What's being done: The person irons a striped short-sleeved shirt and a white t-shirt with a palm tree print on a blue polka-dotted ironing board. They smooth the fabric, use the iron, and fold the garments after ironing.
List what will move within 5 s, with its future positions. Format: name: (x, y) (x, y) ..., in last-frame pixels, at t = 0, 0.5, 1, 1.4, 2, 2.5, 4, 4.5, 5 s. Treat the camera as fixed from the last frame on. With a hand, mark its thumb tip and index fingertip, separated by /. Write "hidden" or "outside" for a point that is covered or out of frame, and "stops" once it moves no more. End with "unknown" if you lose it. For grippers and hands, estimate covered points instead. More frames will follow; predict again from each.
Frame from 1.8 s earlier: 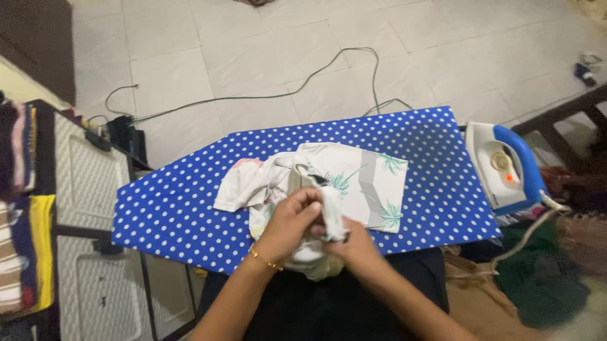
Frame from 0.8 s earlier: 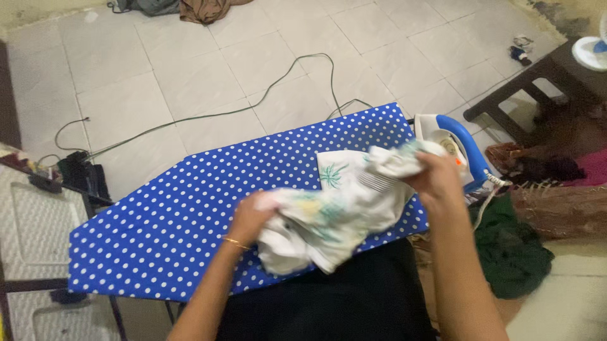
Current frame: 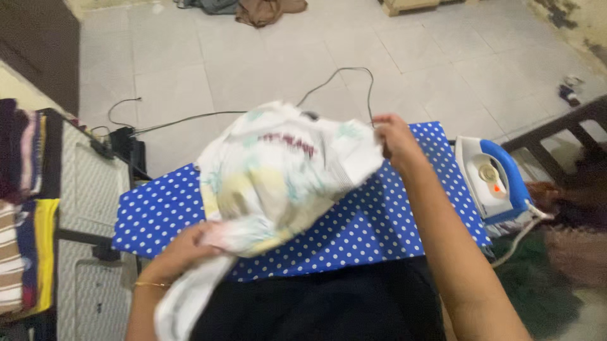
white palm-print t-shirt: (280, 180) (274, 201) (294, 204) (291, 209) (278, 199) (300, 204) (290, 198) (285, 200) (280, 200)
blue and white iron: (490, 178) (490, 178) (490, 178) (490, 178) (490, 178) (490, 178) (490, 178) (478, 179) (414, 202)
left hand: (219, 246)/(226, 231) (323, 231)/(328, 203) (360, 259)/(371, 221) (376, 258)/(391, 230) (359, 207)/(358, 191) (418, 247)/(427, 233) (377, 184)/(390, 168) (362, 171)/(366, 157) (363, 171)/(366, 154)
right hand: (376, 131)/(372, 117) (356, 218)/(371, 218) (445, 205)/(455, 200) (418, 251)/(422, 243) (408, 185)/(395, 173) (451, 191)/(446, 181) (427, 203)/(454, 181) (482, 179)/(492, 166) (413, 198)/(426, 187)

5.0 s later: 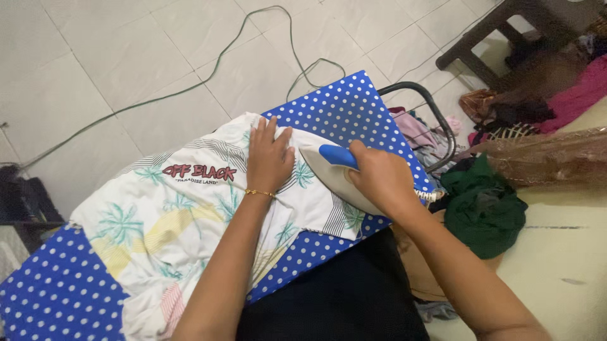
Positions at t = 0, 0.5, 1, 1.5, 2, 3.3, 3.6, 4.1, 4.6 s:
blue and white iron: (349, 176) (343, 164) (346, 159) (347, 169) (351, 185) (316, 196) (318, 197) (317, 190) (321, 204)
right hand: (348, 173)/(357, 157) (345, 161)/(355, 146) (351, 153)/(359, 137) (349, 166)/(354, 148) (350, 182)/(352, 166) (312, 181)/(304, 158) (313, 180)/(304, 157) (312, 170)/(304, 150) (314, 191)/(307, 169)

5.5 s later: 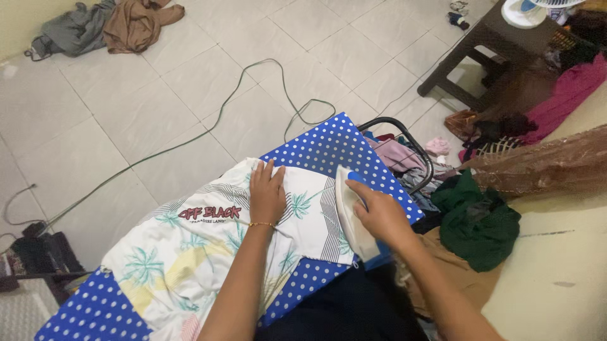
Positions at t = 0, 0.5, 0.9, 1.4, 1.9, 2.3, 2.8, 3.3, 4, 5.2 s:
blue and white iron: (360, 216) (348, 202) (337, 197) (354, 231) (353, 233) (355, 233) (339, 198) (335, 202) (341, 207) (323, 208)
right hand: (355, 207)/(348, 180) (347, 197)/(350, 183) (337, 192)/(337, 180) (361, 235)/(354, 226) (360, 236)/(353, 229) (362, 240)/(355, 228) (342, 196)/(339, 185) (338, 199)/(337, 192) (341, 202)/(343, 194) (312, 193)/(317, 161)

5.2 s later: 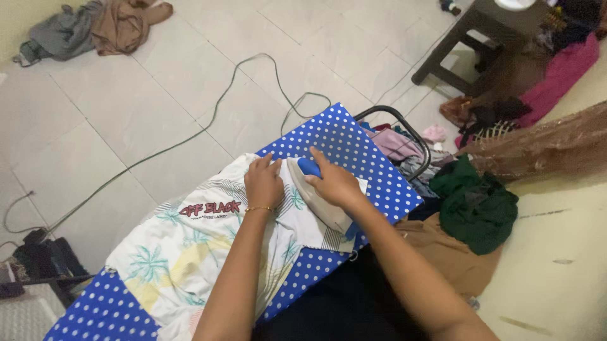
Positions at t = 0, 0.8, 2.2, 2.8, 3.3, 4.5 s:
white palm-print t-shirt: (218, 242) (220, 241) (222, 242) (226, 241) (229, 241) (223, 200)
blue and white iron: (321, 194) (314, 198) (357, 207) (405, 140) (398, 138) (398, 138)
left hand: (275, 176)/(280, 161) (279, 183)/(283, 162) (276, 181)/(280, 160) (270, 187)/(264, 161) (260, 195)/(257, 188) (206, 275)/(206, 262)
right hand: (309, 180)/(313, 148) (300, 173)/(300, 151) (347, 189)/(344, 167) (389, 119)/(406, 116) (364, 151)/(364, 130) (327, 173)/(314, 169)

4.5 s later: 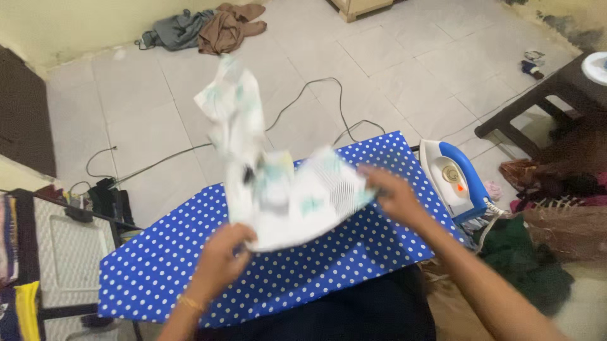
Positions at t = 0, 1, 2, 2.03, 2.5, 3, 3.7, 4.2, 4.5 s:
white palm-print t-shirt: (280, 189) (299, 221) stops
blue and white iron: (453, 180) (415, 170) (347, 241) (347, 235) (349, 206) (356, 203) (348, 205) (342, 239) (344, 256)
left hand: (247, 250)/(251, 238) (298, 259)/(291, 230) (279, 278)/(282, 236) (279, 278)/(283, 236) (280, 268)/(285, 235) (305, 197)/(307, 183) (295, 196)/(301, 183) (294, 221)/(302, 200) (284, 237)/(289, 217)
right hand: (377, 193)/(367, 186) (417, 175)/(426, 164) (344, 250)/(349, 238) (344, 243)/(350, 234) (351, 201)/(354, 197) (356, 200)/(363, 193) (352, 205)/(352, 196) (349, 242)/(348, 235) (353, 263)/(351, 255)

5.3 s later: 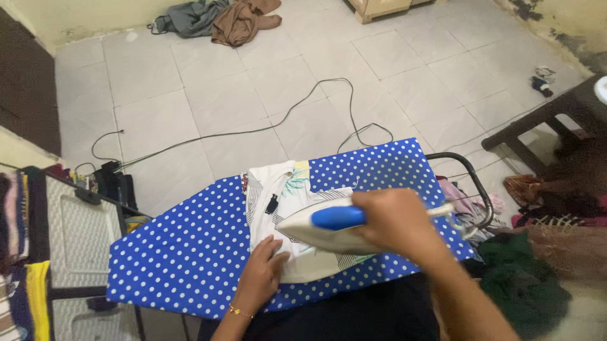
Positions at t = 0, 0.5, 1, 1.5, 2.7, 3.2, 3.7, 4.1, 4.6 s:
blue and white iron: (337, 225) (339, 243) (345, 238) (349, 208) (351, 257) (349, 218) (353, 218) (345, 261) (376, 205)
left hand: (278, 267)/(286, 253) (281, 271)/(276, 265) (283, 270)/(278, 264) (282, 268)/(278, 262) (288, 230)/(298, 213) (288, 231)/(297, 214) (285, 229)/(293, 210) (284, 226)/(293, 210) (290, 231)/(298, 216)
right hand: (355, 226)/(358, 211) (344, 242)/(341, 237) (343, 236)/(348, 230) (351, 202)/(354, 198) (351, 264)/(356, 253) (354, 211)/(356, 206) (356, 216)/(359, 207) (352, 266)/(352, 258) (375, 198)/(387, 195)

